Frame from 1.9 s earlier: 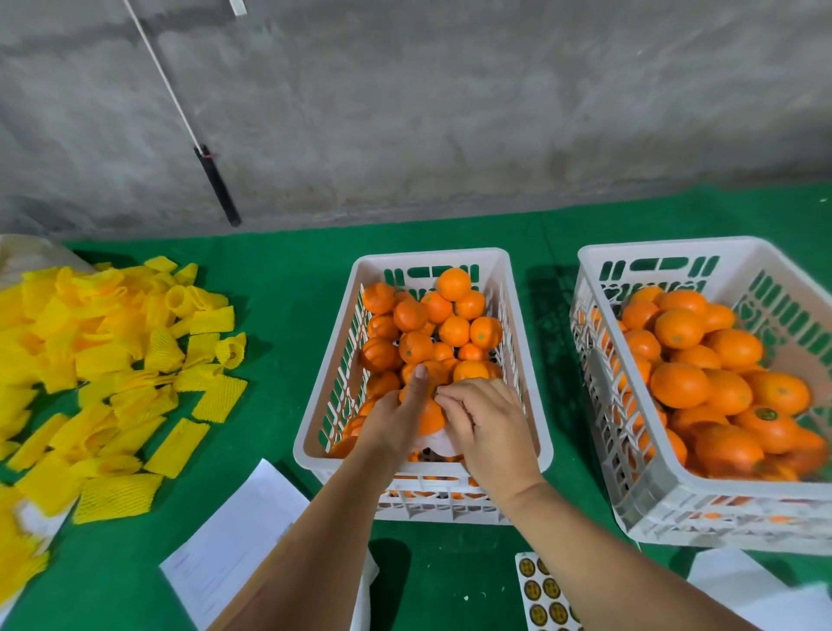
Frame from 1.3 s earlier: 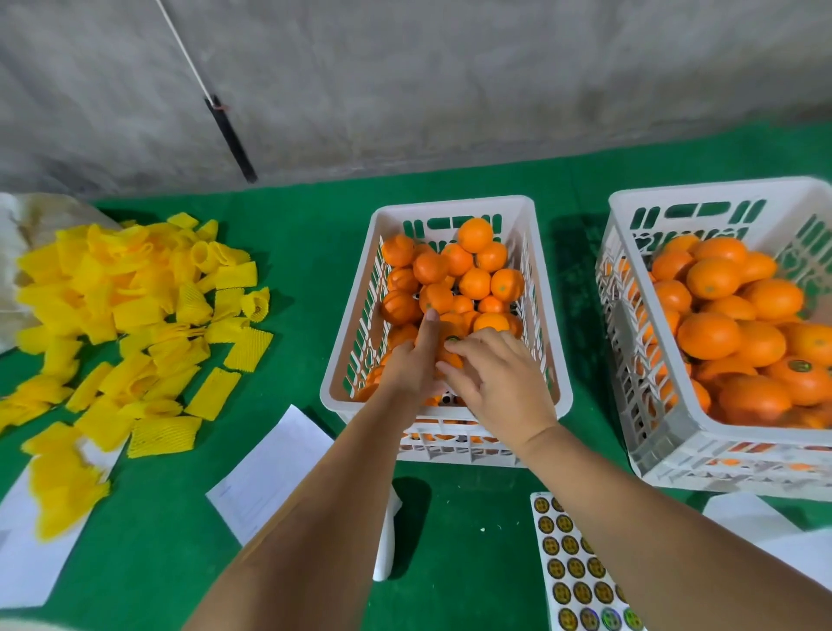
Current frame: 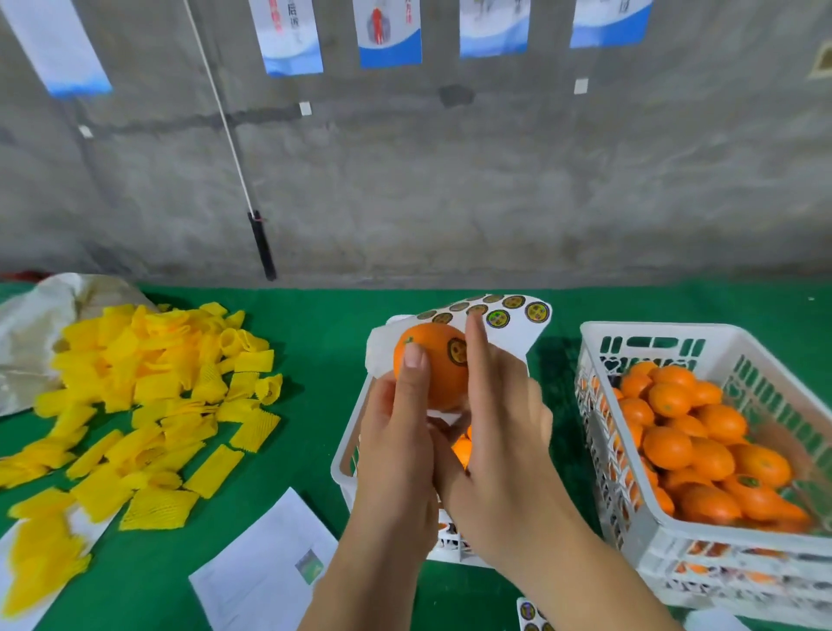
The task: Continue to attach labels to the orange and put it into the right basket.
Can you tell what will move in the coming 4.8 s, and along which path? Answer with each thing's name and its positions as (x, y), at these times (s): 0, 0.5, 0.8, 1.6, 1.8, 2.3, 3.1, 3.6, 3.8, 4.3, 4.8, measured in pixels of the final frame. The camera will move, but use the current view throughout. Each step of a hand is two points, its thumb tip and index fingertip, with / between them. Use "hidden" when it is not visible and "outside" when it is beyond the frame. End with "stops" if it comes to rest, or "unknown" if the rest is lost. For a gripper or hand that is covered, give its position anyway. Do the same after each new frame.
white sticker sheet, partly used: (478, 323) (492, 346) (495, 350) (455, 424) (446, 414) (451, 436) (462, 423) (471, 414) (464, 383) (445, 291) (428, 242)
orange: (432, 366) (435, 384) (454, 387) (738, 435) stops
orange: hidden hidden hidden hidden hidden hidden hidden (436, 416) (475, 412) (467, 378) (468, 358)
left hand: (426, 353)/(448, 360) (426, 363)/(450, 373) (444, 361)/(468, 373) (439, 417)/(438, 411) (437, 433)/(443, 408) (428, 434)/(409, 390) (392, 421)/(422, 383) (450, 418)/(434, 421) (485, 409)/(480, 399) (503, 383)/(454, 324) (507, 358)/(459, 280)
right hand: (426, 421)/(473, 318) (441, 431)/(476, 332) (454, 412)/(470, 340) (628, 391)/(649, 381) (499, 441)/(508, 414) (492, 448)/(491, 435) (501, 443)/(498, 432) (503, 437)/(501, 425) (502, 435)/(499, 402) (524, 344)/(505, 321) (516, 320)/(492, 302)

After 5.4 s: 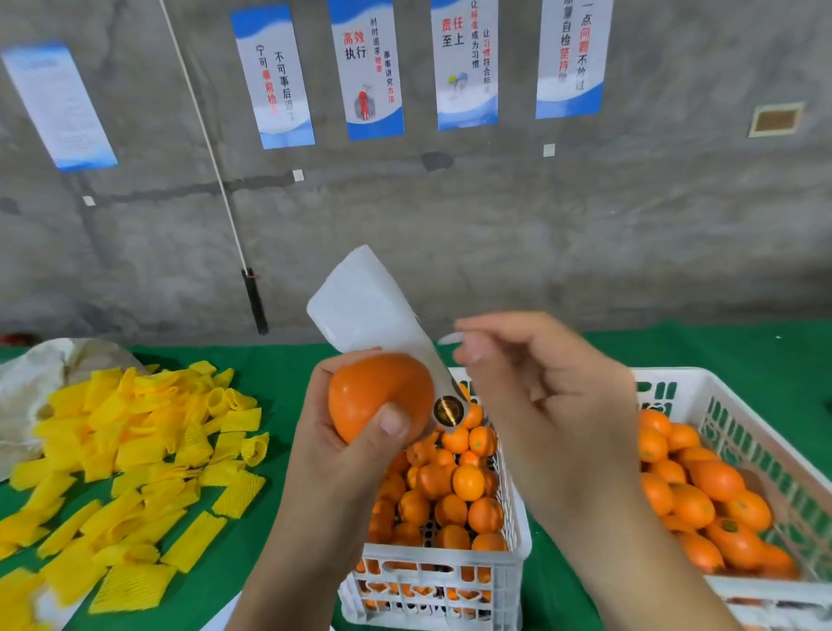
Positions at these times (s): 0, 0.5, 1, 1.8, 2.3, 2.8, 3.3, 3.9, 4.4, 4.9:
white sticker sheet, partly used: (377, 319) (379, 363) (363, 367) (346, 357) (404, 388) (421, 448) (428, 471) (475, 473) stops
orange: (380, 398) (388, 440) (388, 447) (381, 433) (451, 439) (617, 406) (584, 411) stops
left hand: (407, 409)/(383, 351) (413, 471)/(399, 403) (418, 470)/(393, 408) (402, 456)/(371, 404) (386, 412)/(420, 410) (424, 448)/(420, 450) (408, 459)/(417, 444) (415, 511)/(410, 479) (425, 530)/(418, 491) (421, 533)/(424, 500)
right hand: (476, 339)/(454, 330) (426, 407)/(403, 397) (384, 505)/(379, 384) (372, 502)/(402, 370) (425, 485)/(453, 401) (607, 410)/(648, 400) (447, 474)/(473, 432) (479, 477)/(498, 436) (478, 478)/(492, 439) (478, 477)/(491, 439)

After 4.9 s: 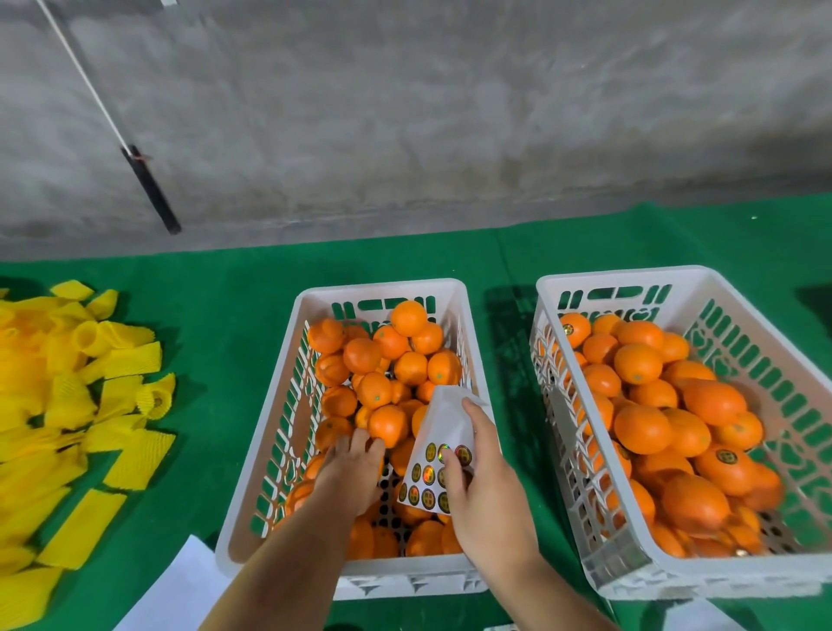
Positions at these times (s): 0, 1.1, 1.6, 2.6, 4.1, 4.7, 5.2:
white sticker sheet, partly used: (439, 449) (443, 449) (325, 394) hidden hidden hidden hidden
orange: hidden (359, 423) (349, 433) (280, 496) (256, 549) (248, 532) (240, 501)
left hand: (376, 488)/(376, 448) (380, 416)/(352, 412) unknown
right hand: (447, 450)/(465, 400) (459, 436)/(453, 412) (395, 402)/(375, 358) unknown

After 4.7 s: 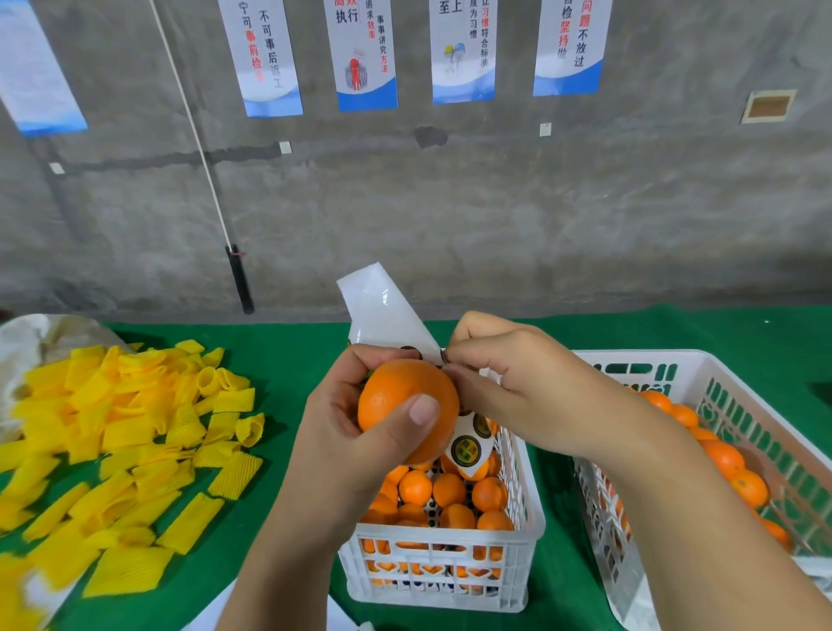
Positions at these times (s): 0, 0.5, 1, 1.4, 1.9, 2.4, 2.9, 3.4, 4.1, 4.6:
white sticker sheet, partly used: (393, 328) (410, 312) (416, 317) (420, 326) (444, 408) (460, 421) (459, 434) (460, 404) (466, 405) (461, 381)
orange: (408, 410) (405, 398) (389, 404) (413, 415) (631, 417) (709, 413) stops
left hand: (434, 399)/(418, 349) (431, 385)/(410, 342) (396, 366)/(392, 353) (377, 356)/(404, 354) (420, 423)/(422, 416) (442, 444)/(444, 430) (438, 459)/(440, 448) (419, 435)/(407, 413) (421, 417)/(401, 435) (423, 402)/(428, 396)
right hand: (439, 371)/(446, 402) (470, 323)/(451, 312) (380, 455)/(384, 340) (412, 458)/(413, 360) (626, 430)/(635, 386) (509, 436)/(495, 462) (480, 443)/(477, 442) (468, 418)/(470, 420) (472, 420)/(472, 422) (476, 410)/(491, 369)

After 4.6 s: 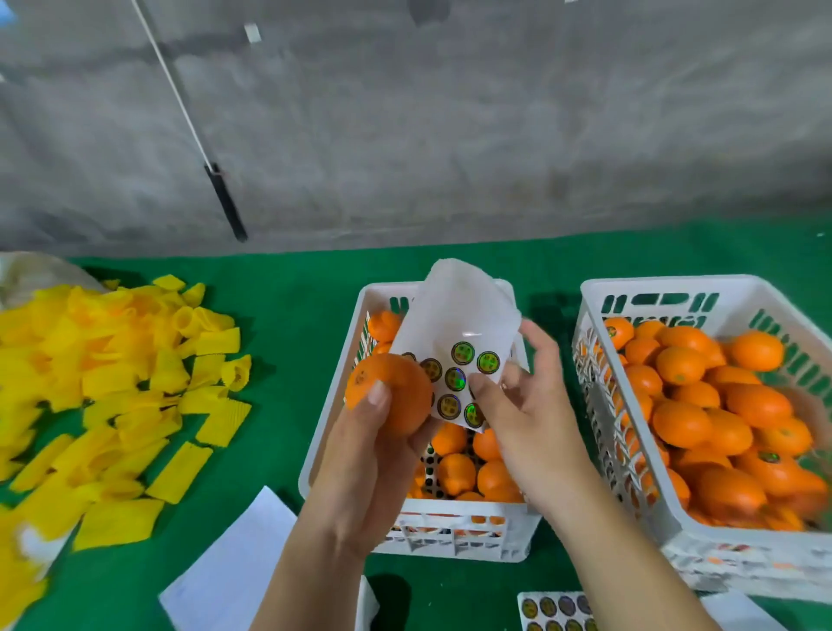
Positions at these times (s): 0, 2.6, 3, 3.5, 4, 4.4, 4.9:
white sticker sheet, partly used: (455, 341) (271, 362) (604, 390) (675, 292) (543, 366) (530, 351) (560, 402)
orange: (389, 394) outside outside (507, 572) (344, 551) (450, 484) (763, 451)
right hand: (475, 376)/(497, 324) (292, 442)/(338, 269) (770, 292)/(781, 263) (658, 588)/(605, 527) outside/(330, 468) (426, 564)/(461, 411) (725, 462)/(798, 426)

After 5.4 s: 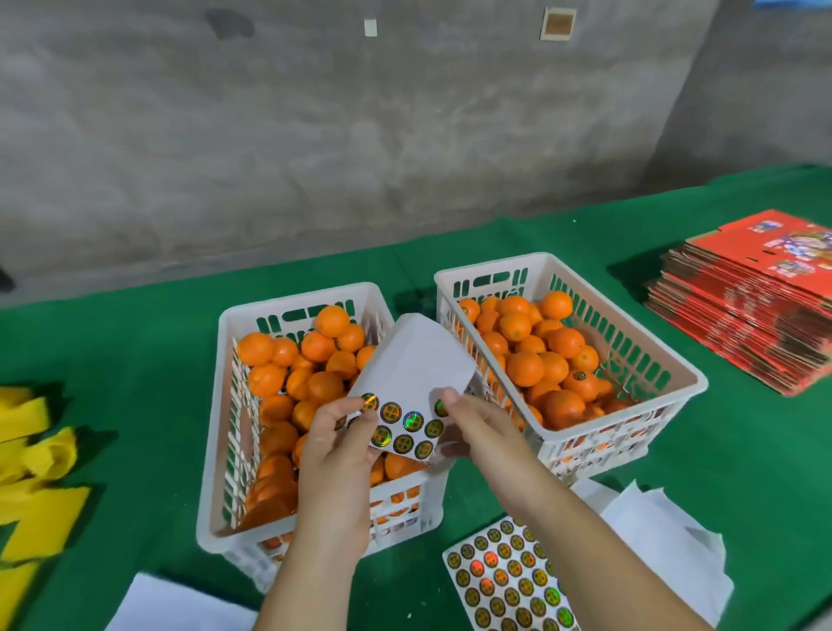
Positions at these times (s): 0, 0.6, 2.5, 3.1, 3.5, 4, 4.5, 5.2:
white sticker sheet, partly used: (411, 386) (398, 399) (345, 238) (363, 299) (323, 324) (342, 291) (354, 297) (362, 353)
orange: hidden hidden (364, 412) (363, 458) (378, 468) (416, 473) (405, 433) (412, 426)
left hand: (371, 415)/(368, 403) (347, 469)/(329, 446) (368, 441)/(366, 340) (432, 593)/(364, 357) (434, 580)/(363, 351) (513, 559)/(397, 373) (488, 482)/(394, 358) (439, 422)/(410, 391)
right hand: (440, 392)/(422, 416) (398, 412)/(415, 434) (404, 329)/(414, 264) (424, 344)/(409, 318) (439, 334)/(417, 342) (525, 284)/(506, 313) (454, 427)/(416, 383) (401, 487)/(417, 328)

